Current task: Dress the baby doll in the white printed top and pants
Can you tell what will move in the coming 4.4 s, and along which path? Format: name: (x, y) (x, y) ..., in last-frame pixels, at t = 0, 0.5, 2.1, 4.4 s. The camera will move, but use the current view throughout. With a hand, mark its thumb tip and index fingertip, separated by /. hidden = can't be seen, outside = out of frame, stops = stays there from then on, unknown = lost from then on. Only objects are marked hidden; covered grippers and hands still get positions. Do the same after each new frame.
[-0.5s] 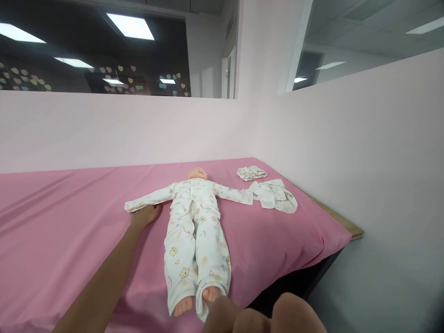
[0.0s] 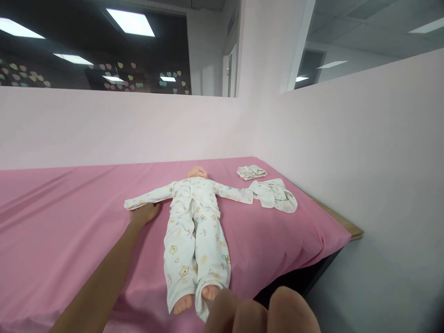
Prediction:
left hand: (159, 200)/(155, 196) (160, 201)/(155, 197) (159, 201)/(155, 197) (172, 205)/(174, 209)

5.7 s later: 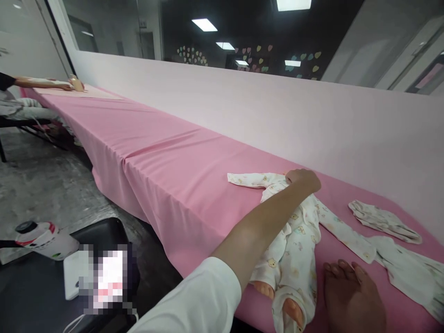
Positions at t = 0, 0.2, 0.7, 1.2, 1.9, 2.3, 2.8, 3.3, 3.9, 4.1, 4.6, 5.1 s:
white printed baby top: (302, 205) (302, 205) (302, 205) (302, 202) (288, 192) (284, 196) (281, 196) (288, 184) (301, 192) (297, 191) (300, 190) (292, 198)
right hand: (347, 262)/(346, 264) (335, 265)/(342, 265) (349, 264)/(352, 268) (340, 231)/(336, 234) (293, 186)/(297, 194) unknown

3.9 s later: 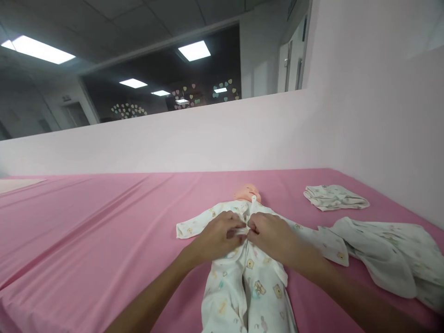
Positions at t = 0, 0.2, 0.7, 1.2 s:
left hand: (242, 235)/(245, 236) (239, 239)/(241, 238) (234, 227)/(235, 239) (181, 219)/(178, 228)
right hand: (257, 231)/(259, 235) (256, 231)/(252, 235) (252, 227)/(255, 234) (328, 225)/(342, 231)

